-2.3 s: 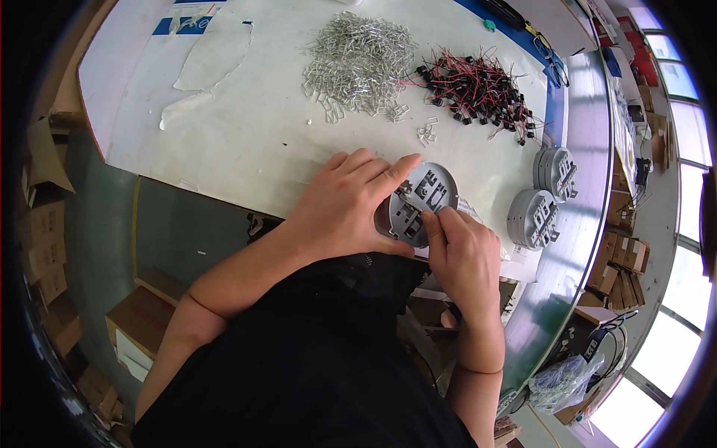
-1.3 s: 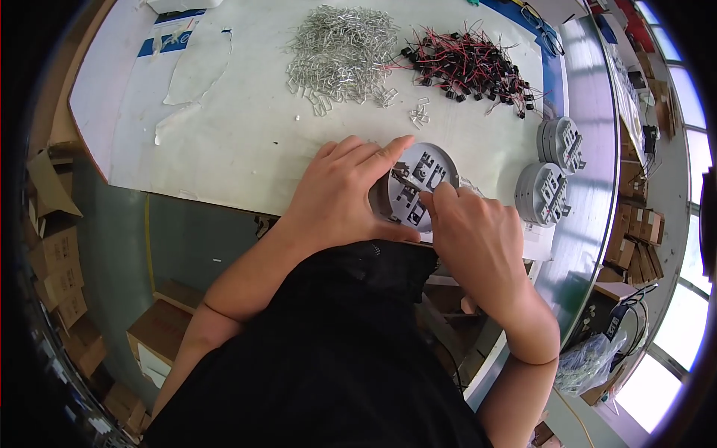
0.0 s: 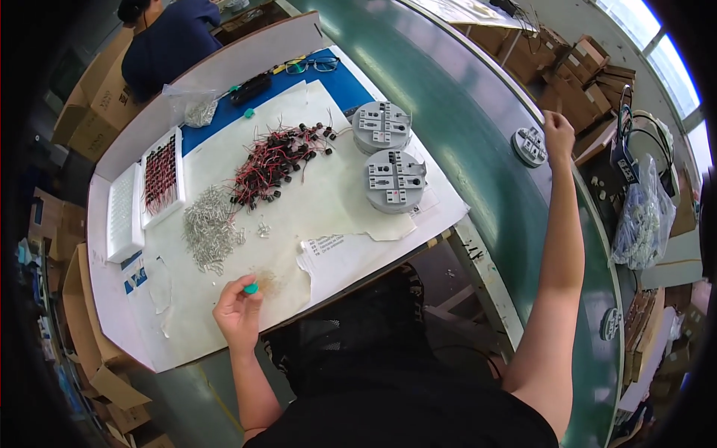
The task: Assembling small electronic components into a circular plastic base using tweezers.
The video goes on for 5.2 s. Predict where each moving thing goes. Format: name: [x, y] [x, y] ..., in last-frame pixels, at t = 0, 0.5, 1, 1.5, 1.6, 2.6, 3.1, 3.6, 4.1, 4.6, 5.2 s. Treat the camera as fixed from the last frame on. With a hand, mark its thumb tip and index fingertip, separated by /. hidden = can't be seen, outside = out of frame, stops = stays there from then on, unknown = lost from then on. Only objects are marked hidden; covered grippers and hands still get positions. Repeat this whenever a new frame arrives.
round gray plastic base: [395, 178] [404, 177] [307, 263] [280, 276] [280, 277] [284, 278] [278, 281] [290, 280] [289, 279] [301, 276] [290, 275]
thin metal hand tool with dark handle: [559, 110] [448, 141] [336, 205] [269, 192] [271, 197] [296, 207] [331, 225] [333, 224] [291, 180] [310, 173] [345, 283]
small green plug: [251, 288] [271, 281] [253, 256] [258, 252] [258, 253] [259, 253] [246, 268] [276, 259] [276, 259] [289, 253] [282, 255]
small black component with red wires: hidden hidden hidden hidden hidden hidden hidden hidden hidden [313, 187] [315, 298]
left hand: [255, 287]/[253, 276] [281, 289]/[269, 269] [313, 302]/[257, 248] [311, 298]/[263, 245] [310, 300]/[263, 245] [313, 302]/[263, 246] [270, 274]/[249, 258] [289, 264]/[274, 257] [290, 266]/[277, 253] [302, 263]/[286, 240] [314, 308]/[305, 289]
right hand: [545, 116]/[548, 117] [433, 162]/[445, 162] [334, 227]/[342, 220] [281, 207]/[280, 198] [282, 207]/[283, 199] [288, 235]/[299, 229] [320, 239]/[327, 243] [321, 244]/[328, 250] [291, 203]/[295, 193] [309, 192]/[312, 183] [319, 304]/[314, 294]

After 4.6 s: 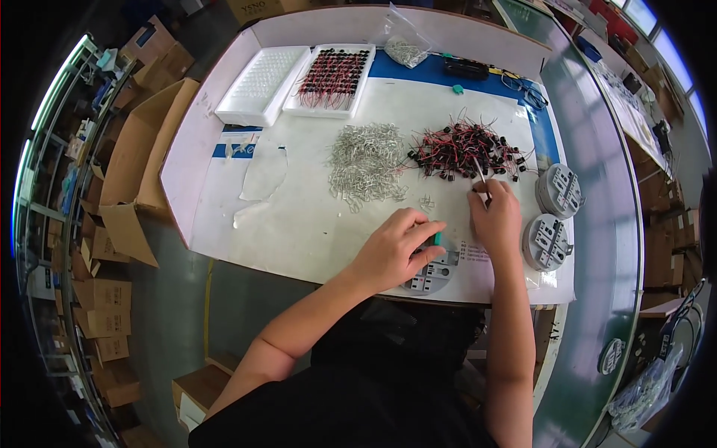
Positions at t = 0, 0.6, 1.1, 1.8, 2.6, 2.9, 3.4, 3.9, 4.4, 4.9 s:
thin metal hand tool with dark handle: [483, 180] [475, 298] [485, 300] [459, 262] [472, 267] [478, 273] [490, 284] [544, 263] [440, 266] [433, 266]
small green plug: [437, 239] [436, 237] [436, 237] [436, 237] [436, 237] [436, 237] [436, 237] [404, 237] [441, 261] hidden
small black component with red wires: [477, 194] [440, 293] [448, 302] [444, 271] [447, 273] [445, 272] hidden hidden hidden hidden
left hand: [439, 253]/[440, 226] [431, 301]/[439, 281] [437, 303]/[442, 294] [423, 268]/[422, 261] [434, 268]/[428, 261] [434, 268]/[429, 260] [436, 273]/[431, 252] [434, 292]/[444, 228] [424, 298]/[418, 220] [429, 298]/[420, 221]
right hand: [472, 195]/[478, 189] [436, 300]/[444, 291] [439, 308]/[449, 297] [450, 282]/[451, 270] [451, 284]/[452, 269] [479, 266]/[472, 267] [479, 262]/[455, 272] [551, 265]/[520, 258] [448, 271]/[456, 270] [438, 268]/[455, 275]

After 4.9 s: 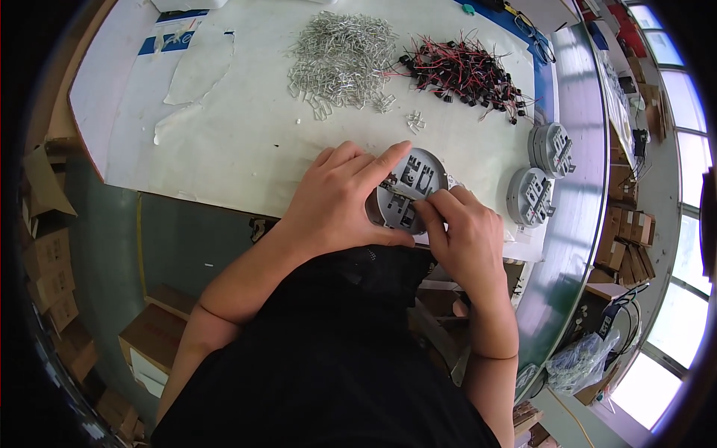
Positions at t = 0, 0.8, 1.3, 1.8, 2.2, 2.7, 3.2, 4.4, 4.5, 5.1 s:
round gray plastic base: [411, 190] [411, 191] [412, 189] [418, 204] [600, 220] [585, 290] stops
round gray plastic base: [532, 197] [532, 197] [532, 197] [532, 197] [532, 197] [532, 197] [528, 194] [395, 189] stops
thin metal hand tool with dark handle: [412, 200] [406, 198] [408, 196] [396, 251] [612, 243] [591, 224] [559, 198] [433, 114] [451, 114] [447, 131]
small green plug: hidden hidden hidden hidden [286, 171] [327, 163] [344, 180] hidden hidden hidden
left hand: [403, 239]/[408, 143] [408, 243]/[405, 143] [406, 242]/[402, 141] [359, 189]/[367, 170] [287, 165]/[298, 157] [338, 172]/[343, 148] [358, 189]/[363, 168] [381, 228]/[392, 139] stops
right hand: [419, 205]/[436, 215] [421, 209]/[433, 213] [422, 210]/[432, 215] [399, 230]/[424, 214] [605, 238]/[605, 232] [574, 225]/[566, 236] [547, 198]/[552, 214] [420, 126]/[428, 122] [430, 125]/[436, 123] [416, 156]/[433, 134]

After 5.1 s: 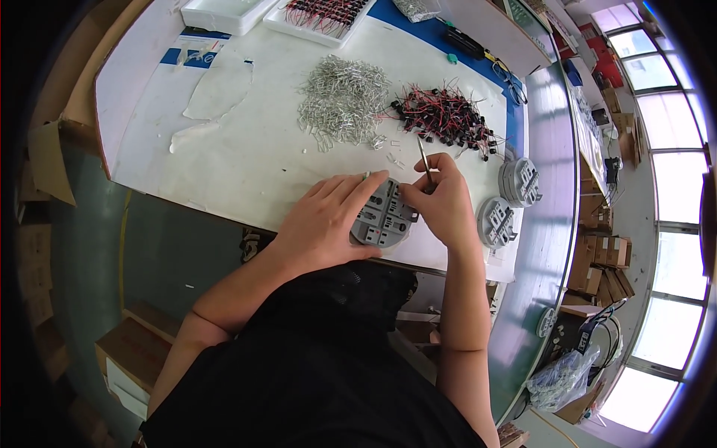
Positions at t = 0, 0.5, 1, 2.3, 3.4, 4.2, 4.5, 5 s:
thin metal hand tool with dark handle: [427, 167] [435, 177] [420, 180] [431, 161] [465, 234] [465, 253] [462, 259] [420, 231]
small green plug: hidden hidden [356, 182] [391, 191] [401, 193] stops
small black component with red wires: hidden hidden hidden [428, 169] [422, 224] [424, 241] [421, 249] [404, 229]
left hand: [372, 249]/[382, 173] [377, 250]/[381, 171] [374, 220]/[371, 161] [388, 204]/[399, 180] [411, 232]/[412, 230] [416, 248]/[415, 238] [410, 251]/[410, 244] [376, 221]/[374, 216]
right hand: [400, 189]/[415, 170] [413, 184]/[416, 190] [405, 192]/[403, 195] [436, 174]/[439, 166] [419, 236]/[427, 223] [419, 248]/[429, 239] [410, 255]/[420, 242] [412, 237]/[414, 226]

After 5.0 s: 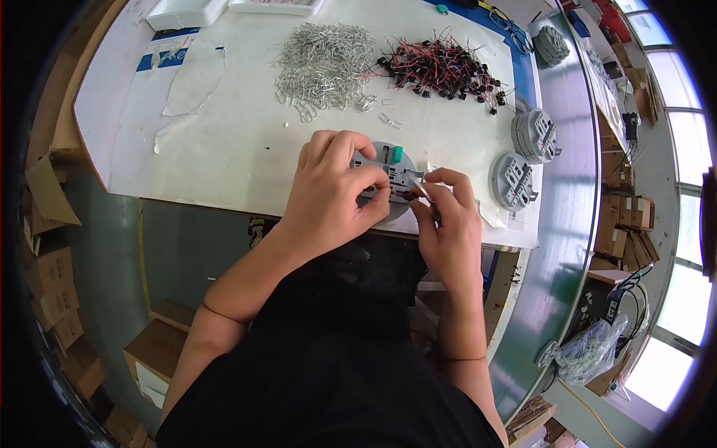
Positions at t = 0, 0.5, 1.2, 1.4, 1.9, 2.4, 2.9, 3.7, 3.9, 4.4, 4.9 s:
round gray plastic base: [383, 181] [380, 182] [384, 184] [401, 187] [393, 198] [392, 182] [389, 180] [386, 179] [385, 178] [433, 184] [582, 234]
thin metal hand tool with dark handle: [427, 196] [409, 205] [461, 198] [501, 193] [418, 198] [399, 193] [396, 194] [391, 188] [392, 189] [382, 213] [596, 244]
small green plug: [395, 155] [395, 155] [397, 158] [402, 162] [412, 205] [413, 186] hidden hidden hidden hidden [352, 160]
left hand: [375, 190]/[372, 184] [384, 197]/[386, 184] [390, 204]/[401, 156] [378, 218]/[409, 145] [364, 231]/[389, 147] [382, 228]/[393, 136] [384, 228]/[394, 137] [386, 234]/[391, 138] [385, 235]/[391, 138] [350, 177]/[362, 153] [344, 159]/[351, 147]
right hand: [419, 204]/[419, 191] [414, 212]/[411, 202] [446, 179]/[422, 201] [498, 178]/[468, 199] [425, 208]/[427, 213] [410, 197]/[431, 210] [407, 198]/[428, 207] [402, 195]/[421, 204] [408, 200]/[425, 204] [376, 220]/[400, 192] [590, 234]/[589, 235]

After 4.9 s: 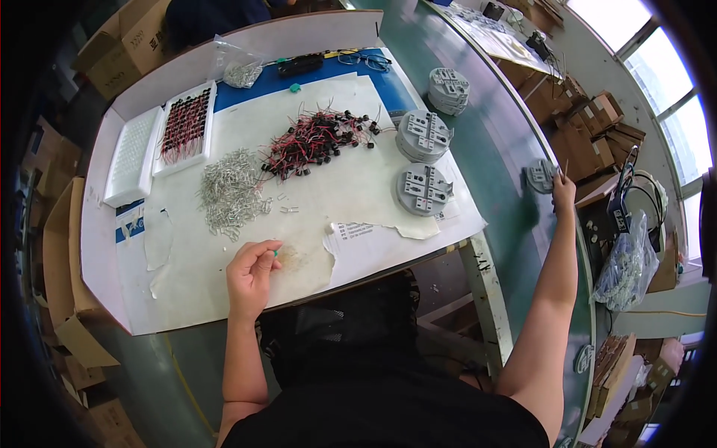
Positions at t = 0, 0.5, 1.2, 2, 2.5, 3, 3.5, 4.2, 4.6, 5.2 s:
round gray plastic base: [542, 176] [547, 250] stops
round gray plastic base: [423, 189] [418, 185] [290, 266] [294, 260] [292, 259] [294, 259] [296, 259] [303, 257] [306, 257] [299, 258]
thin metal hand tool with dark handle: [565, 172] [448, 172] [294, 194] [318, 196] [317, 197] [314, 203] [322, 198] [349, 200] [329, 200] [358, 170]
small green plug: [274, 253] [280, 258] hidden hidden hidden hidden hidden [295, 235] stops
left hand: [275, 254]/[275, 242] [282, 261]/[283, 248] [317, 292]/[283, 226] [325, 286]/[290, 220] [325, 285]/[291, 219] unknown
right hand: [553, 169]/[554, 170] [440, 183]/[452, 191] [304, 210]/[309, 197] [315, 220]/[326, 218] [314, 220]/[324, 219] [314, 224]/[327, 224] [313, 223]/[331, 222] [337, 219]/[339, 222] [322, 211]/[327, 208] [348, 191]/[353, 183]

